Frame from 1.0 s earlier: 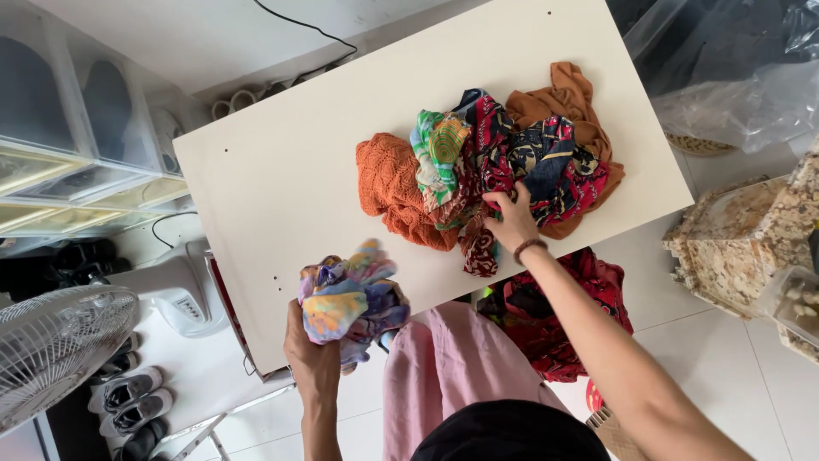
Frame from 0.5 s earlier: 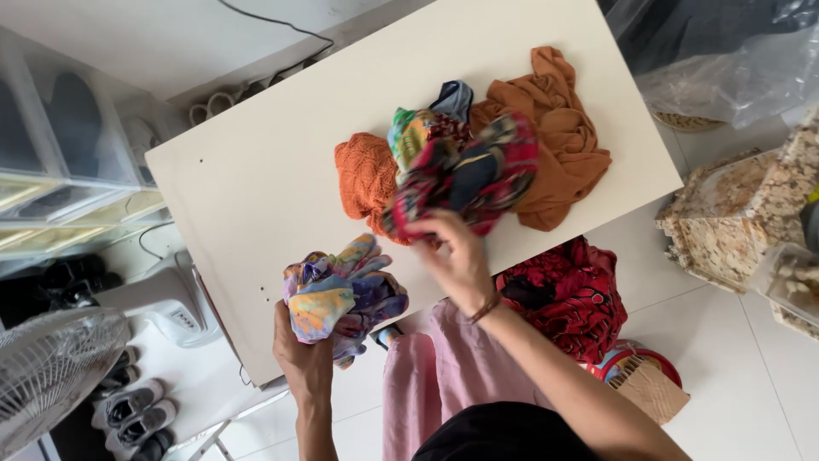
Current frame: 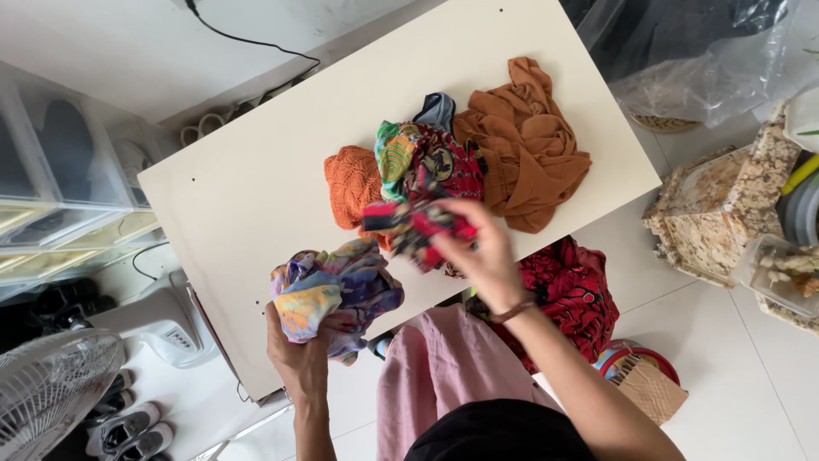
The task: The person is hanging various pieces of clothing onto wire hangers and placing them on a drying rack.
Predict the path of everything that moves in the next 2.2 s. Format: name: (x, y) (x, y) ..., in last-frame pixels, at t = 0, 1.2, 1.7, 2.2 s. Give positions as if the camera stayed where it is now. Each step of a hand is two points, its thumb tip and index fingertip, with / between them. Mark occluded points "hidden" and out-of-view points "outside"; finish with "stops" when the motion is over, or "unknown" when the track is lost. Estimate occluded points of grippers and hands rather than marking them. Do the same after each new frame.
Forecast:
pastel multicolored floral garment: (333, 295) (497, 125) stops
red and navy patterned garment: (429, 202) (458, 218) (255, 342) (248, 426)
left hand: (318, 324)/(300, 307) (459, 285)/(428, 230) (221, 394)/(223, 384) (225, 444)/(193, 421)
right hand: (436, 239)/(441, 204) (499, 217)/(503, 203) (385, 227)/(392, 218) (248, 361)/(246, 367)

